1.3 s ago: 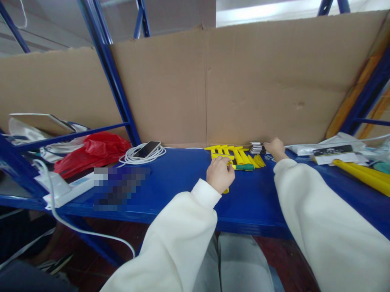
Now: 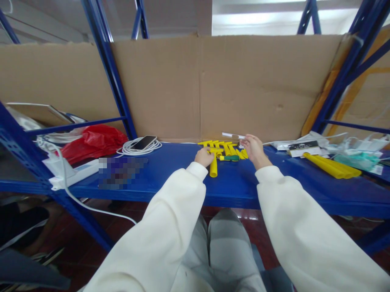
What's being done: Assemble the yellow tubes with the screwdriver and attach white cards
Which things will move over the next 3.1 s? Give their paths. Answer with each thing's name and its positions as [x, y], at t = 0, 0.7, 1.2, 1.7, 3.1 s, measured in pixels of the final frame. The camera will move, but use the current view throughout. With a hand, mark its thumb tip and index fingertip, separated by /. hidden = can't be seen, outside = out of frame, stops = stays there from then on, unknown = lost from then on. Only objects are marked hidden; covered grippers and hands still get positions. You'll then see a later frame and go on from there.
yellow scraper handle: [213, 164] [202, 147] [198, 145] [204, 146] [235, 164]
black and white card sleeve: [233, 136] [224, 138] [226, 143] [221, 143] [218, 147]
left hand: [211, 154]/[211, 150] [198, 140]/[199, 141] [188, 140]/[189, 143] [196, 140]/[200, 141] [215, 146]/[214, 144]
right hand: [241, 136]/[248, 135] [231, 143]/[238, 140] [231, 140]/[237, 140] [228, 143]/[234, 142] [226, 149]/[227, 141]

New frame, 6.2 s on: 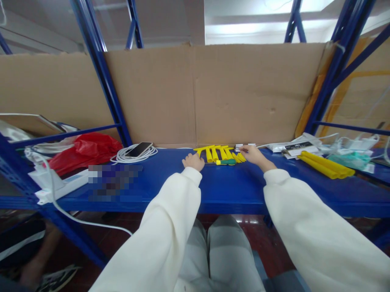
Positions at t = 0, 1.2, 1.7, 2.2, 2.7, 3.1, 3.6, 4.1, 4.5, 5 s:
yellow scraper handle: [199, 153] [190, 137] [205, 144] [211, 159] [212, 162] [212, 162] [213, 162] [213, 162] [213, 161] [211, 158]
metal scraper blade: [258, 156] [258, 156] [258, 156] [258, 156] [258, 156] [257, 155] [257, 154] [240, 153] [224, 151] [222, 151]
left hand: [201, 158]/[200, 159] [194, 142]/[188, 135] [205, 149]/[205, 142] [212, 161]/[211, 156] [214, 165]/[212, 161] [215, 165]/[212, 160] [215, 165]/[212, 160] [215, 165]/[212, 160] [214, 164]/[212, 159] [213, 161]/[211, 155]
right hand: [242, 151]/[237, 150] [244, 155]/[239, 153] [237, 157]/[234, 157] [257, 157]/[258, 156] stops

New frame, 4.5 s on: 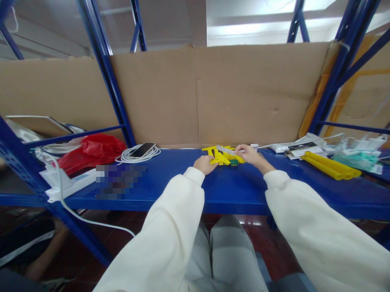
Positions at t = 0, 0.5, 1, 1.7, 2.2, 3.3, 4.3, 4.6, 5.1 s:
metal scraper blade: [227, 151] [224, 152] [224, 154] [225, 154] [225, 154] [226, 158] [226, 161] stops
left hand: [217, 164]/[214, 159] [215, 161]/[213, 156] [217, 163]/[216, 156] [217, 162]/[216, 156] [217, 163]/[215, 156] [218, 164]/[224, 154] [218, 166]/[223, 159] stops
right hand: [234, 151]/[236, 152] [226, 158]/[230, 159] [227, 162]/[230, 160] [226, 160]/[230, 161] [227, 161]/[230, 161] [223, 162]/[230, 164] [244, 159]/[248, 160] [247, 159]/[248, 159] [252, 158]/[252, 156]

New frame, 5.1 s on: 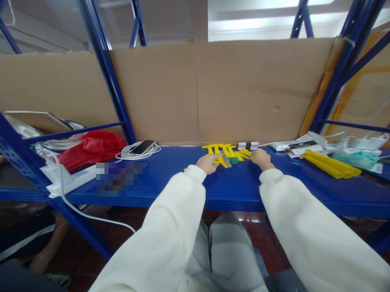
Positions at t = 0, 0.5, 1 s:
right hand: [253, 156]/[252, 155] [249, 143]/[248, 145] [249, 149]/[247, 149]

